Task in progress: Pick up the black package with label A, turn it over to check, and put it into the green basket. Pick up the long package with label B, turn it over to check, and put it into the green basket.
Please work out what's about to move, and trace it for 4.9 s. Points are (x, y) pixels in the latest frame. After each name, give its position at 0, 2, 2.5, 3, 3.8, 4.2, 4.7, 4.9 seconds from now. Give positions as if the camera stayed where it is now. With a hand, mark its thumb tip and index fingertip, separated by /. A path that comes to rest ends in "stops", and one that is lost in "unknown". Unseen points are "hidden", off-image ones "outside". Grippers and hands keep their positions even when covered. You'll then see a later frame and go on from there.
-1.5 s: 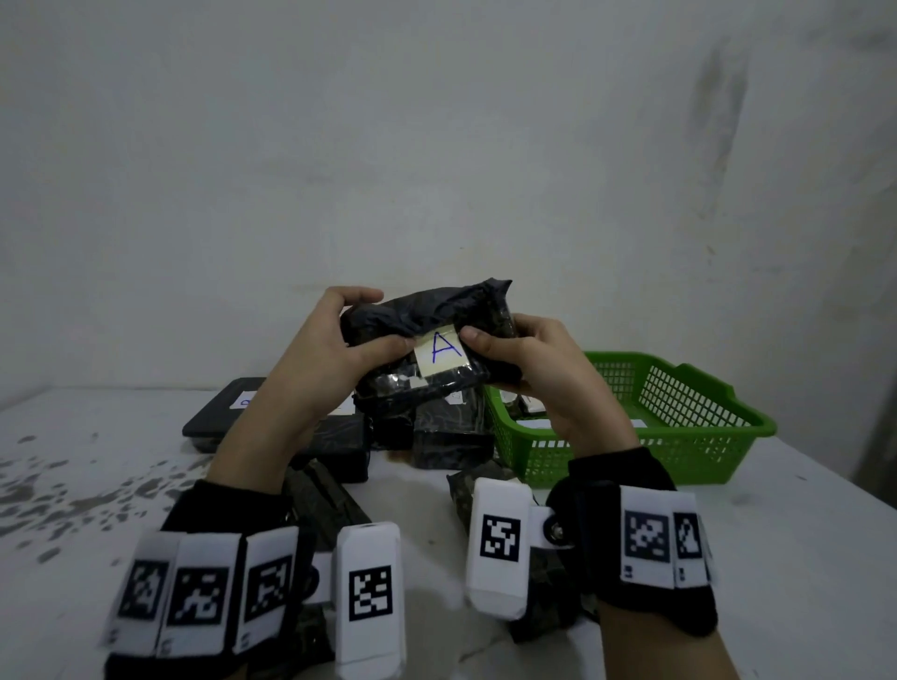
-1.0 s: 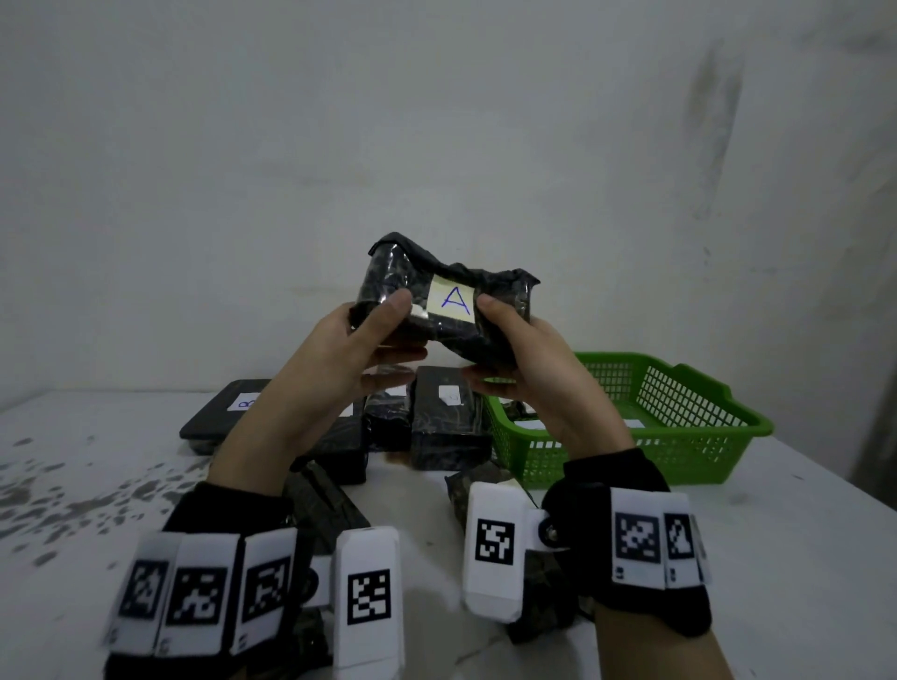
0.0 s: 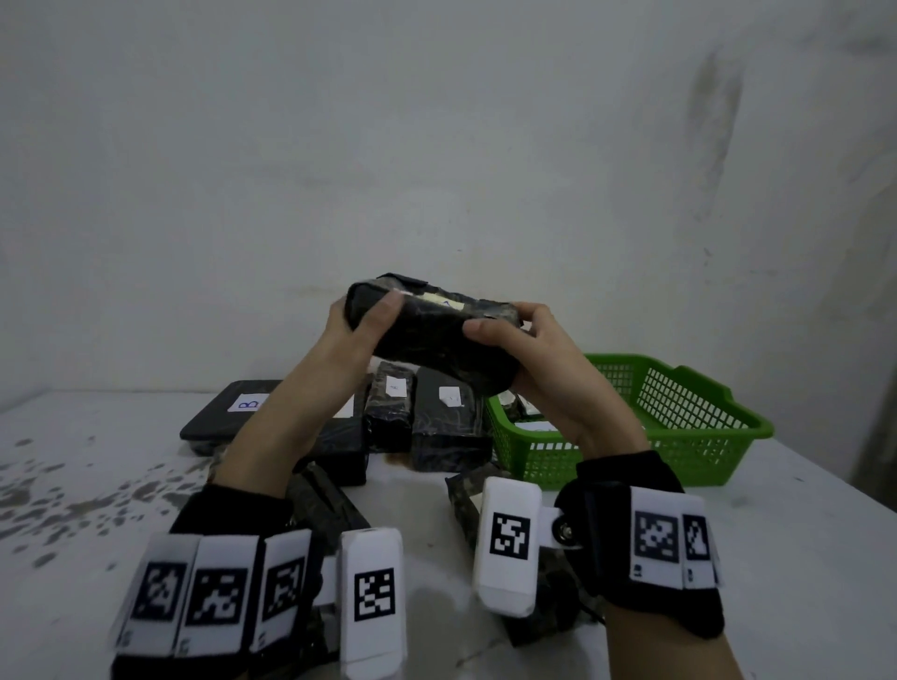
black plastic-wrapped package with yellow label A: (432, 331) (586, 389) (539, 405) (539, 402) (519, 427) stops
long black wrapped package with white label B: (328, 505) (328, 505) (328, 505) (328, 505) (328, 505) (337, 512) (409, 362) (414, 360)
left hand: (401, 285)/(396, 302) (538, 361)/(520, 359) (512, 373)/(499, 376) (499, 379)/(484, 384) (289, 460)/(270, 467) (303, 504)/(263, 516) (369, 343)/(346, 331) (378, 338)/(351, 319)
right hand: (461, 332)/(483, 309) (597, 361)/(604, 367) (561, 389)/(573, 400) (539, 388)/(549, 400) (321, 462)/(347, 468) (326, 528)/(368, 503) (433, 354)/(461, 336) (450, 356)/(462, 335)

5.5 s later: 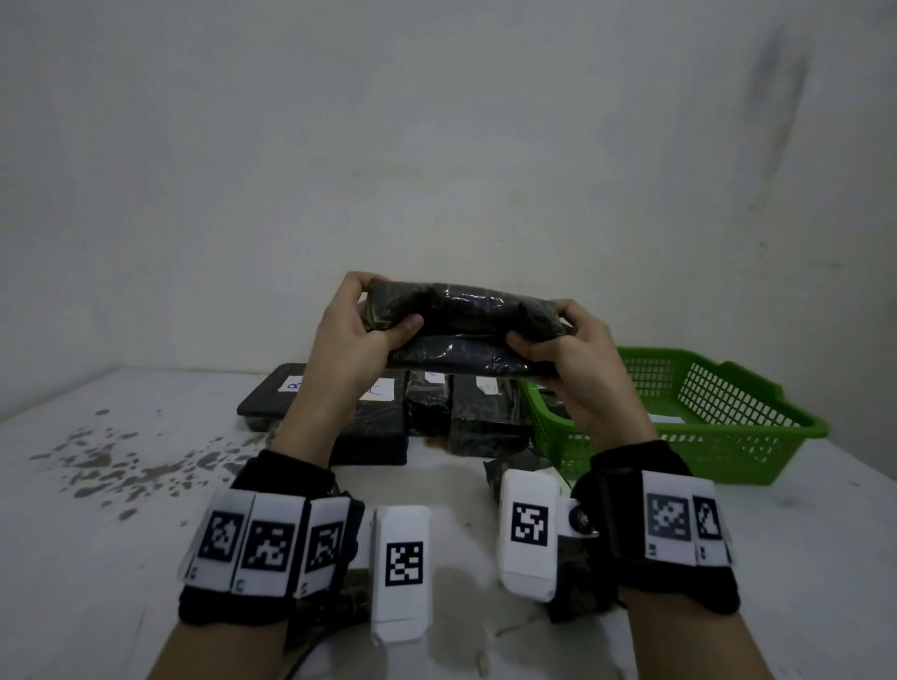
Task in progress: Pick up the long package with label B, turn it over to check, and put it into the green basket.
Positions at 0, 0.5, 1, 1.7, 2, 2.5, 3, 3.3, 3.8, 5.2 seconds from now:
long black wrapped package with white label B: (465, 328) (468, 315) (478, 321) (488, 338) (491, 332) (480, 323) (471, 319) (479, 318) (485, 323) (492, 338)
left hand: (416, 313)/(394, 284) (420, 288)/(398, 262) (422, 262)/(414, 293) (437, 267)/(412, 320) (428, 256)/(431, 304) (436, 293)/(426, 288) (429, 298)/(410, 284) (396, 244)/(426, 278) (446, 299)/(446, 296) (443, 295)/(448, 300)
right hand: (506, 341)/(522, 311) (529, 260)/(520, 284) (540, 259)/(549, 292) (576, 270)/(571, 329) (573, 259)/(573, 324) (512, 310)/(525, 300) (504, 317)/(521, 295) (551, 260)/(529, 285) (534, 297)/(525, 299) (544, 300)/(533, 301)

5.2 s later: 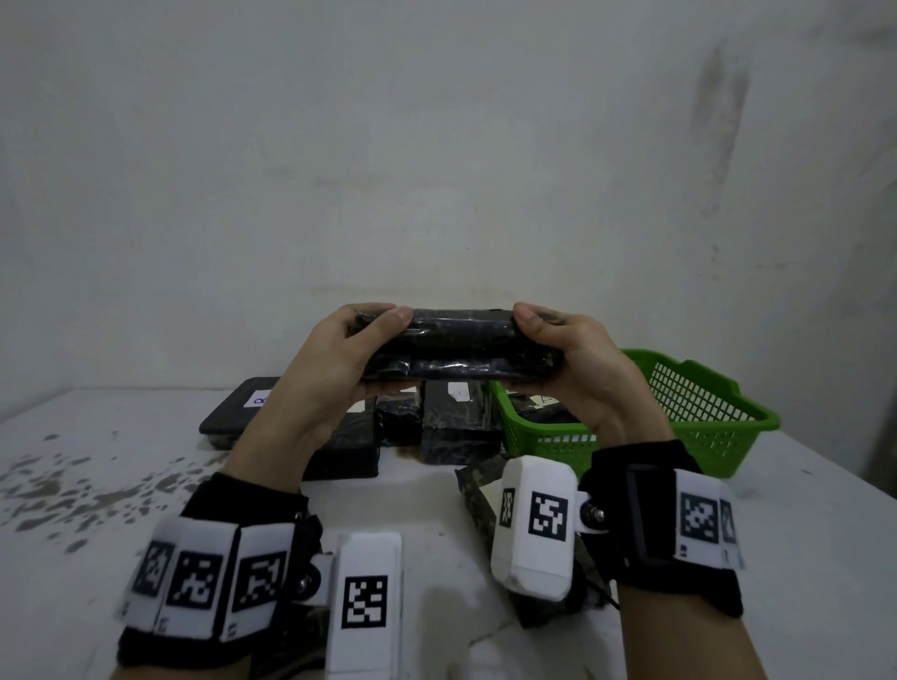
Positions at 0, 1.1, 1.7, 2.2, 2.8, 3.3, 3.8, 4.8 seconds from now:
long black wrapped package with white label B: (457, 345) (450, 351) (451, 345) (455, 333) (458, 341) (454, 333) (461, 329) (450, 321)
left hand: (404, 304)/(409, 309) (406, 337)/(401, 313) (412, 331)/(376, 295) (404, 319)/(385, 285) (407, 311)/(400, 319) (399, 307)/(380, 298) (401, 328)/(401, 311) (404, 300)/(387, 289)
right hand: (505, 307)/(496, 307) (499, 324)/(496, 304) (499, 326)/(506, 290) (509, 322)/(506, 288) (509, 319)/(507, 310) (508, 305)/(501, 299) (516, 316)/(516, 302) (504, 323)/(509, 267)

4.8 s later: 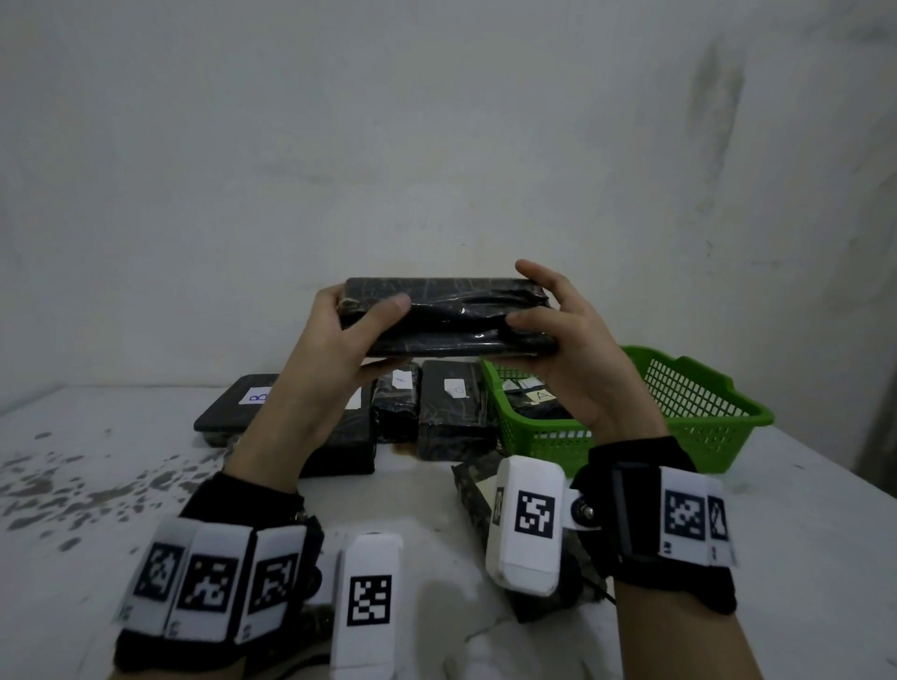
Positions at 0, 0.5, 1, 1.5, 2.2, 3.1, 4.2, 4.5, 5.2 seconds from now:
long black wrapped package with white label B: (446, 317) (436, 326) (443, 330) (447, 332) (470, 322) (445, 323) stops
left hand: (399, 295)/(383, 284) (383, 297)/(365, 293) (408, 298)/(381, 287) (399, 288)/(376, 283) (453, 334)/(398, 269) (413, 305)/(396, 293) (402, 322)/(372, 283) (406, 320)/(377, 286) (391, 310)/(372, 293)
right hand: (500, 318)/(505, 263) (486, 334)/(499, 293) (486, 286)/(494, 281) (494, 284)/(506, 293) (533, 313)/(538, 298) (494, 302)/(496, 293) (484, 336)/(494, 283) (489, 337)/(507, 290) (487, 324)/(494, 278)

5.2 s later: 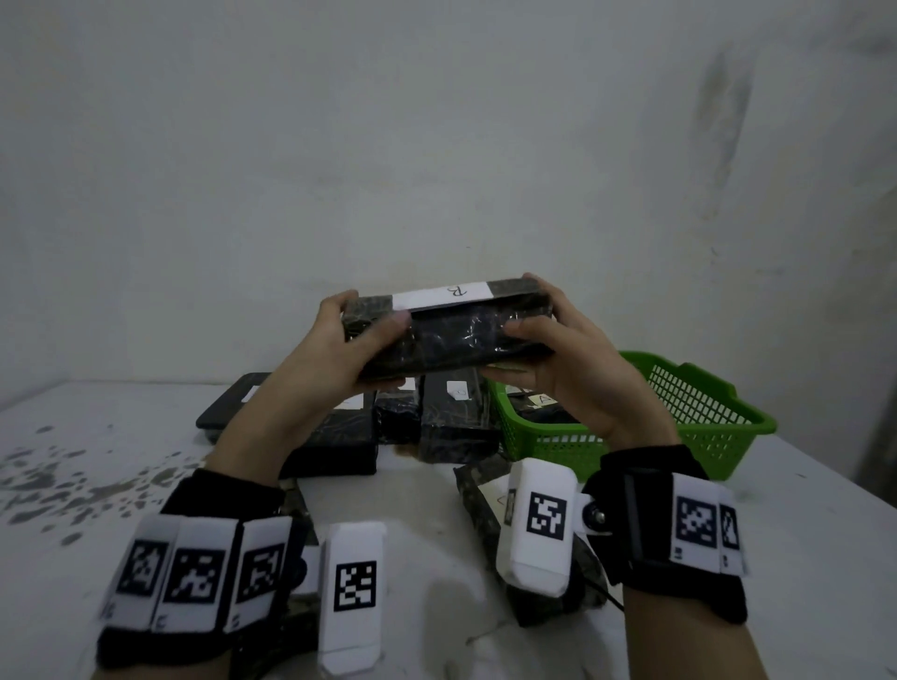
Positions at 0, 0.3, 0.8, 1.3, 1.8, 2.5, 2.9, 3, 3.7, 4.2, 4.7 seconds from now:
long black wrapped package with white label B: (448, 328) (458, 327) (453, 359) (440, 364) (461, 339) (462, 320) (458, 315) (452, 323) (454, 322) (471, 314) (461, 316)
left hand: (399, 311)/(379, 293) (383, 295)/(405, 346) (389, 269)/(409, 304) (365, 266)/(384, 315) (395, 271)/(418, 325) (382, 272)/(404, 294) (388, 301)/(381, 295) (379, 305)/(376, 301) (381, 279)/(380, 292) (417, 307)/(404, 295) (426, 303)/(401, 291)
right hand: (494, 327)/(502, 281) (506, 316)/(530, 237) (539, 265)/(536, 338) (510, 267)/(517, 336) (543, 270)/(541, 332) (546, 260)/(507, 293) (543, 285)/(535, 260) (534, 294)/(517, 263) (511, 288)/(497, 301) (530, 295)/(522, 277) (512, 296)/(524, 280)

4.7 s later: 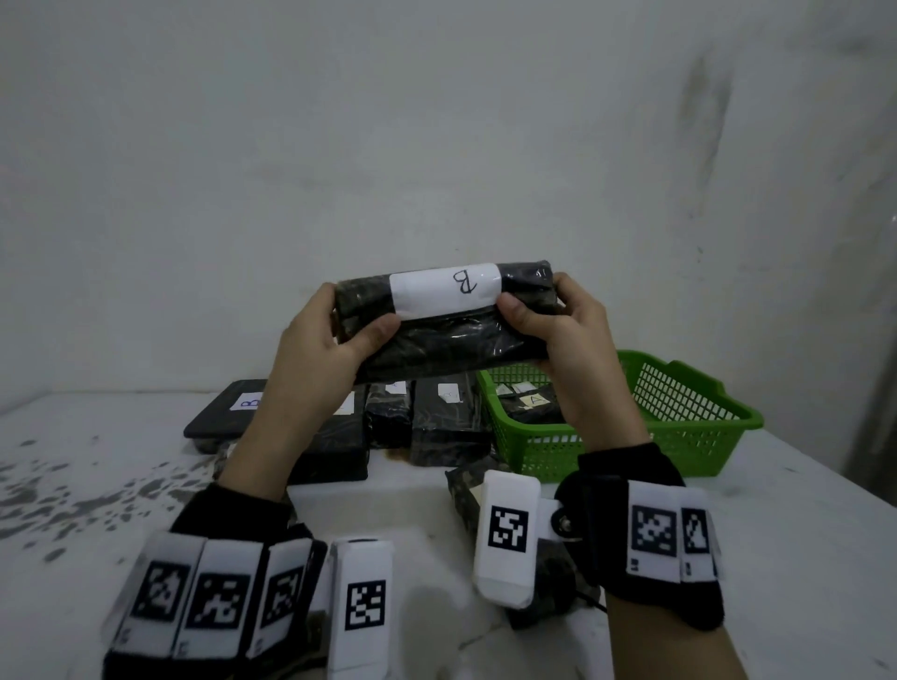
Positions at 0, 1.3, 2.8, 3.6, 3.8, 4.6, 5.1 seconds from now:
long black wrapped package with white label B: (446, 320) (443, 336) (428, 326) (420, 343) (419, 339) (417, 313) (436, 318)
left hand: (410, 307)/(385, 295) (452, 348)/(449, 314) (464, 371)/(422, 339) (433, 343)/(371, 299) (421, 323)/(361, 306) (366, 283)/(353, 287) (382, 307)/(376, 293)
right hand: (497, 299)/(508, 282) (471, 301)/(456, 323) (427, 366)/(451, 330) (409, 371)/(410, 342) (414, 361)/(413, 338) (493, 301)/(497, 307) (492, 307)/(492, 292)

